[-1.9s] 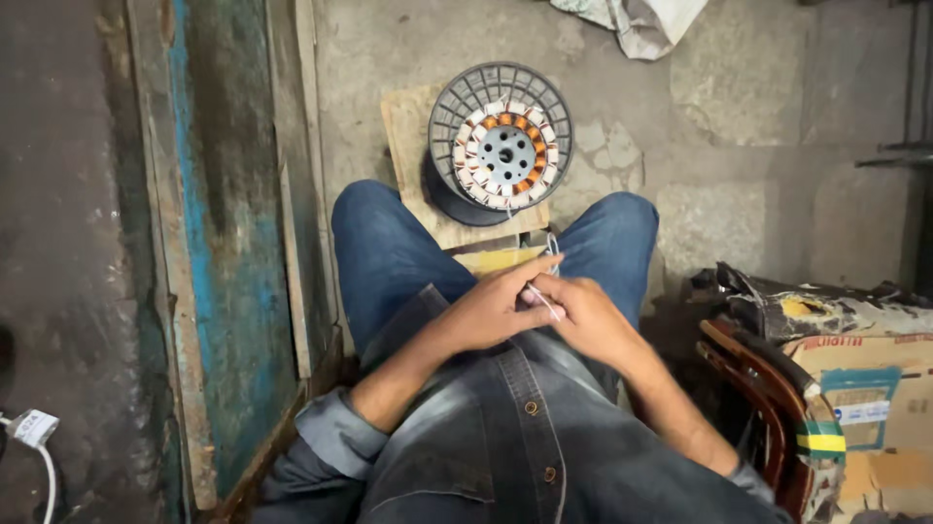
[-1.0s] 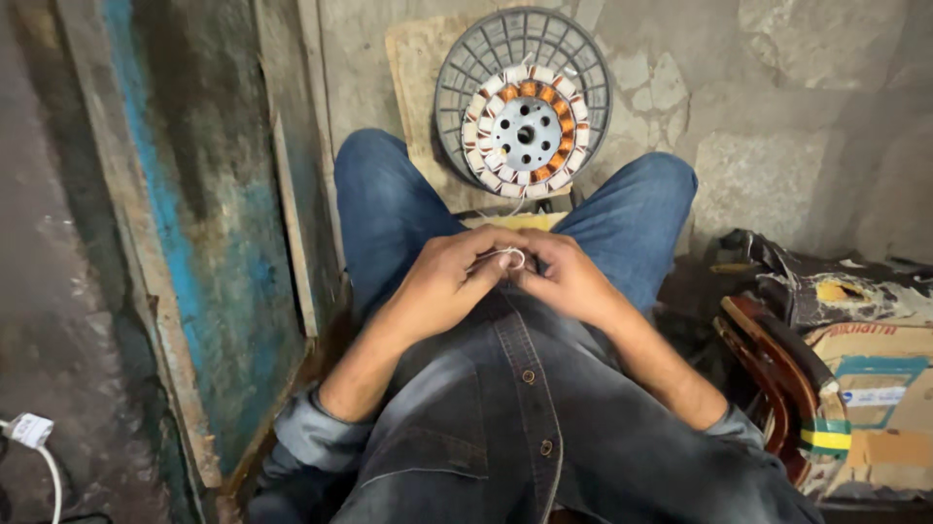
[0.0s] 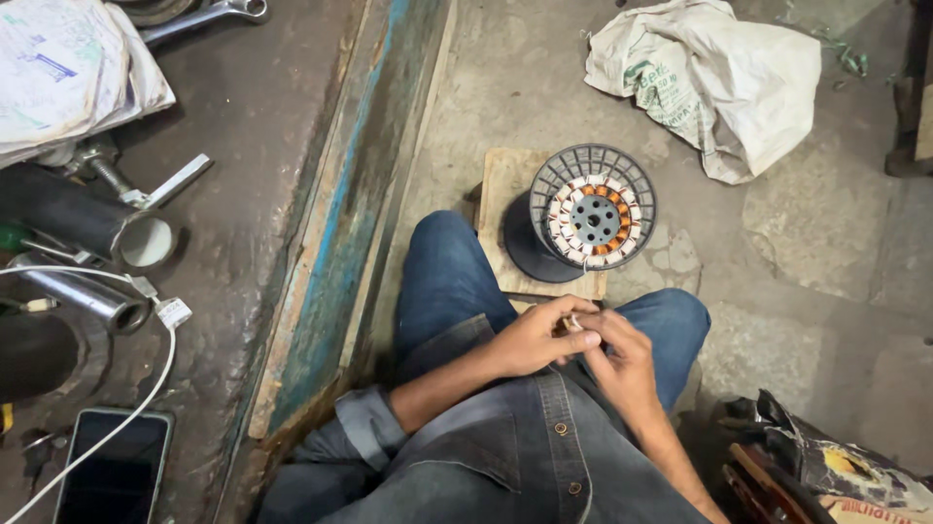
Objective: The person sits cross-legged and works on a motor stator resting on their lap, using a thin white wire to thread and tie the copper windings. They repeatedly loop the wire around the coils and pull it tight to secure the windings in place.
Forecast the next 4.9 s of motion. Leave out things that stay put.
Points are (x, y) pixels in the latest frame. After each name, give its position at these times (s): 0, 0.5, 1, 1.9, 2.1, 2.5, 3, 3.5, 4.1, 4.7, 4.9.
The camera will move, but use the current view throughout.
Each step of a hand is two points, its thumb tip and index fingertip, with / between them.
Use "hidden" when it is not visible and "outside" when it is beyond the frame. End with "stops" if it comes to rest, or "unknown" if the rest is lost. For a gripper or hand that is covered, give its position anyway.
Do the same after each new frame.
thin white lacing string: (573, 320) (610, 322) (614, 317) (563, 303) (491, 269) (493, 265) (496, 267) (493, 267) stops
left hand: (594, 337)/(597, 317) (579, 323)/(582, 302) (580, 342)/(585, 345) (511, 287)/(510, 254) (577, 339)/(583, 311) (582, 332)/(578, 326) (575, 308)/(574, 302) (572, 299)/(565, 312) (575, 302)/(570, 317) (578, 304)/(576, 320) (573, 297)/(567, 313)
right hand: (585, 337)/(582, 324) (615, 335)/(609, 322) (644, 293)/(648, 253) (626, 347)/(615, 341) (583, 345)/(573, 332) (598, 316)/(597, 306) (605, 316)/(611, 318) (613, 308)/(620, 312) (634, 299)/(643, 301) (634, 297)/(644, 296) (628, 294)/(636, 291)

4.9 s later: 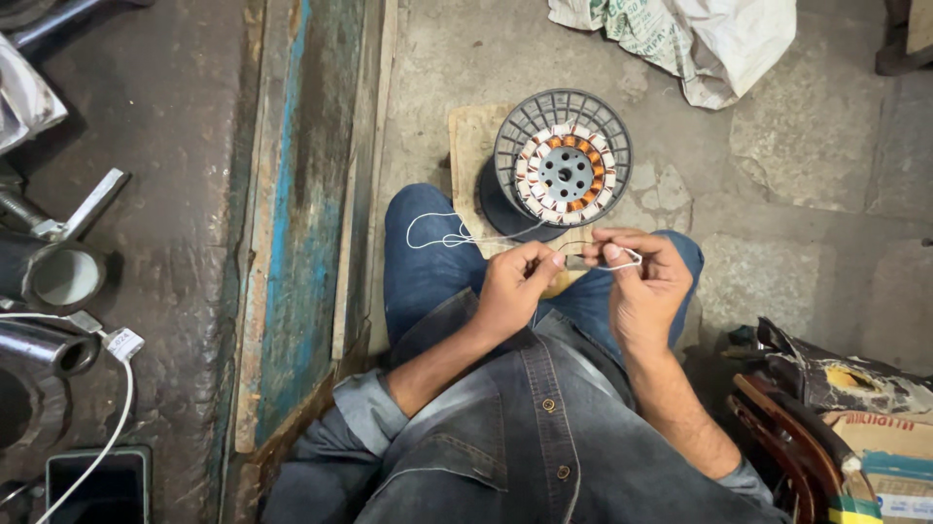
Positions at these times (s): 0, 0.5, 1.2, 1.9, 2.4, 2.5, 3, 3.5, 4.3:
left hand: (559, 258)/(555, 274) (540, 245)/(537, 250) (567, 243)/(565, 252) (527, 245)/(531, 250) outside outside outside outside (549, 244)/(556, 249)
right hand: (615, 247)/(622, 243) (653, 209)/(660, 204) (630, 217)/(635, 214) (618, 199)/(619, 195) (631, 202)/(631, 195) (634, 200)/(635, 194) (641, 196)/(645, 190) (660, 179)/(667, 173) (623, 275)/(623, 274)

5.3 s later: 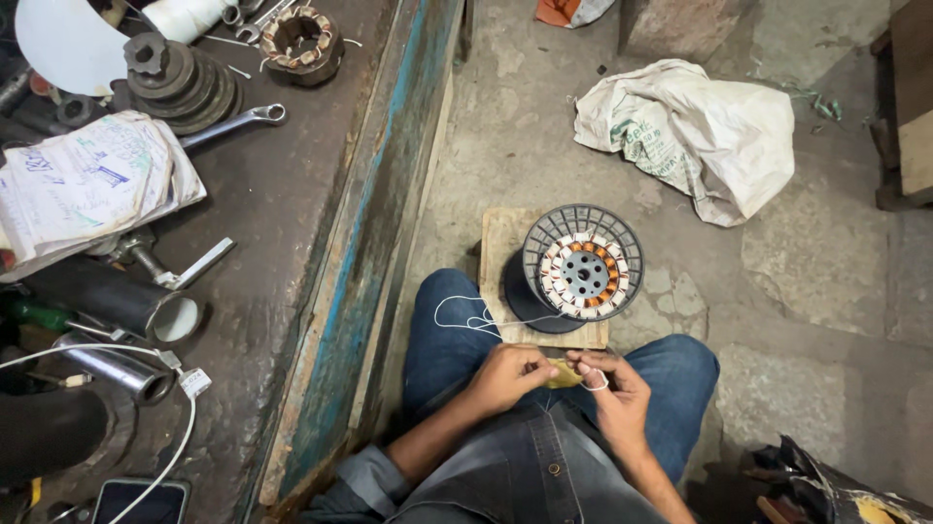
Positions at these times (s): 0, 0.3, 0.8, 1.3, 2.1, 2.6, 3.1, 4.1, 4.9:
thin white lacing string: (487, 323) (489, 325) (486, 327) (491, 327) (490, 320) (488, 327) (468, 333) (460, 334) (474, 326)
left hand: (560, 369)/(551, 370) (567, 337)/(555, 351) (588, 346)/(575, 360) (591, 358)/(583, 366) (586, 308)/(564, 304) (578, 308)/(559, 307) (568, 307)/(549, 305) (558, 289)/(520, 229) (575, 296)/(574, 273)
right hand: (581, 360)/(578, 351) (584, 356)/(581, 349) (602, 354)/(599, 346) (612, 373)/(613, 376) (630, 299)/(631, 299) (616, 301)/(613, 297) (579, 289)/(577, 281) (575, 285)/(575, 280) (579, 274)/(581, 271)

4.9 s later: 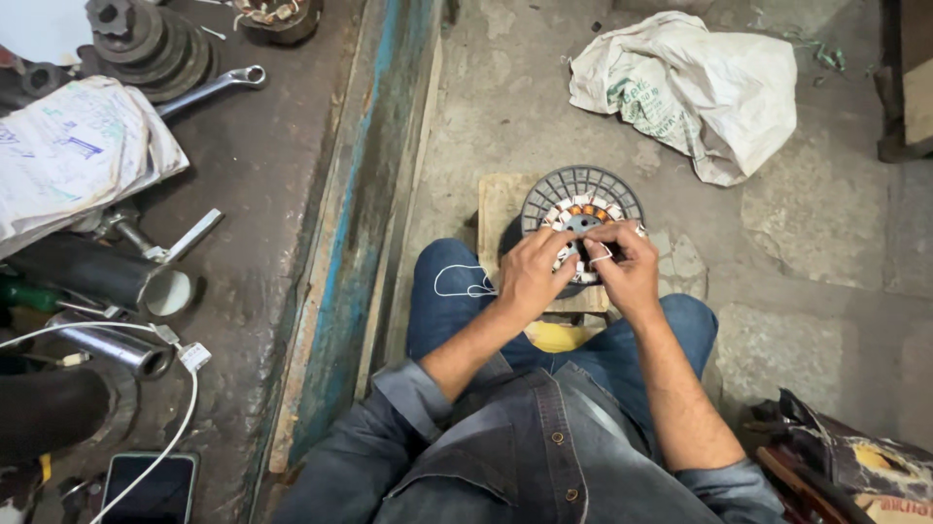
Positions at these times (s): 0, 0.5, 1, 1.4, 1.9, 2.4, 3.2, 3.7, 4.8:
thin white lacing string: (478, 290) (477, 289) (476, 287) (475, 287) (475, 279) (473, 252) (478, 271) (478, 277) (483, 277)
left hand: (579, 255)/(577, 231) (578, 255)/(576, 248) (575, 258)/(575, 246) (575, 260)/(575, 248) (577, 263)/(576, 253) (576, 271)/(571, 265) (582, 260)/(583, 250) (454, 167)/(425, 164) (445, 193)/(431, 153)
right hand: (582, 232)/(585, 229) (586, 232)/(585, 228) (582, 238)/(581, 232) (586, 241)/(587, 239) (600, 264)/(605, 262) (604, 296)/(582, 265) (598, 282)/(597, 256) stops

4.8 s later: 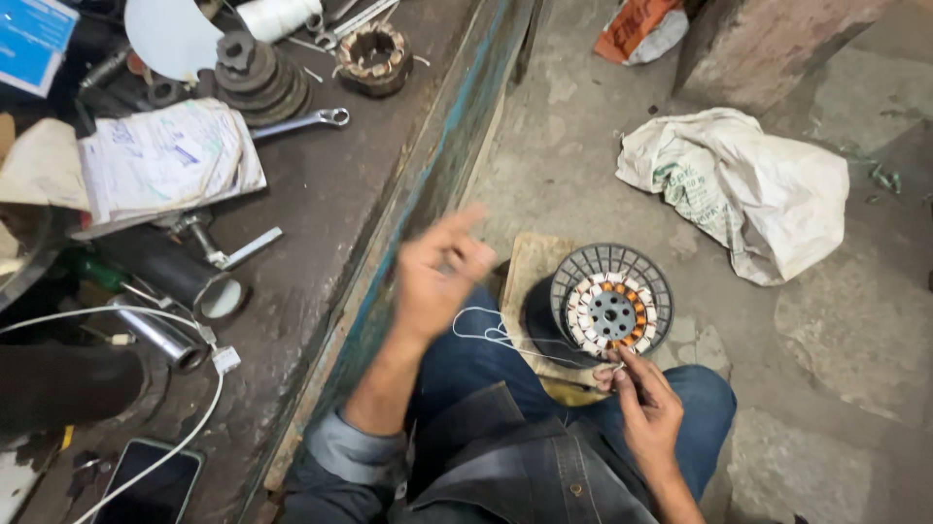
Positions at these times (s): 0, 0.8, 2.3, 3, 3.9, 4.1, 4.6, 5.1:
thin white lacing string: (503, 338) (503, 334) (504, 335) (502, 337) (495, 335) (507, 339) (508, 339) (477, 335)
left hand: (485, 258)/(479, 218) (589, 429)/(549, 432) (637, 327)/(638, 316) (615, 355)/(608, 359) (605, 335)/(595, 334) (601, 344)/(587, 344) (602, 352)/(585, 349) (568, 408)/(583, 382)
right hand: (621, 372)/(619, 346) (645, 381)/(633, 352) (659, 345)/(661, 336) (640, 357)/(646, 354) (679, 346)/(681, 344) (677, 350)/(685, 351) (655, 341)/(660, 344) (645, 328)/(650, 329)

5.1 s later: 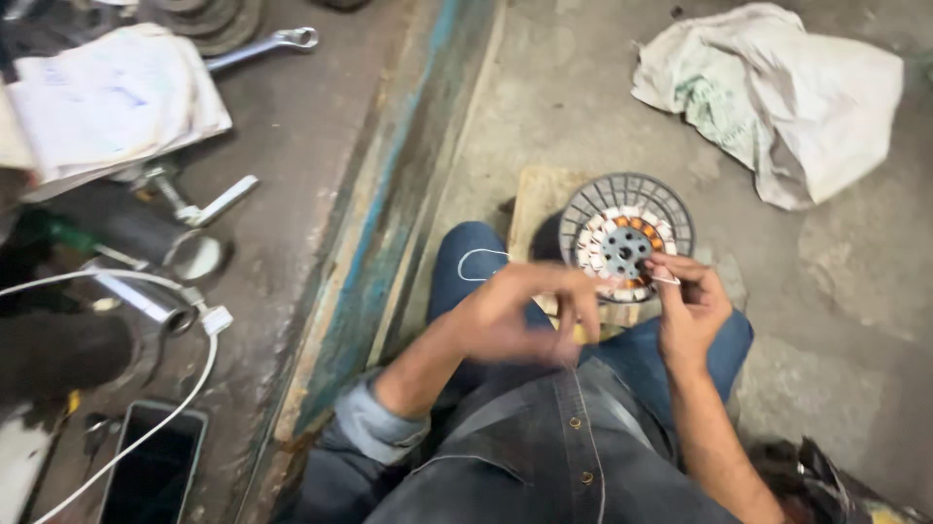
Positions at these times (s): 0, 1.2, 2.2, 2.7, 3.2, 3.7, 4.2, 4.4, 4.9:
thin white lacing string: (481, 277) (499, 276) (519, 280) stops
left hand: (576, 354)/(593, 325) (648, 267)/(629, 270) (624, 286)/(616, 281) (620, 288)/(614, 282) (617, 287)/(614, 281) stops
right hand: (661, 262)/(667, 262) (666, 281)/(674, 282) (667, 282)/(673, 288) (656, 275)/(661, 278) (657, 271)/(662, 271) (651, 280)/(658, 281) (650, 284)/(660, 288) (648, 286)/(655, 288) (635, 274)/(637, 266)

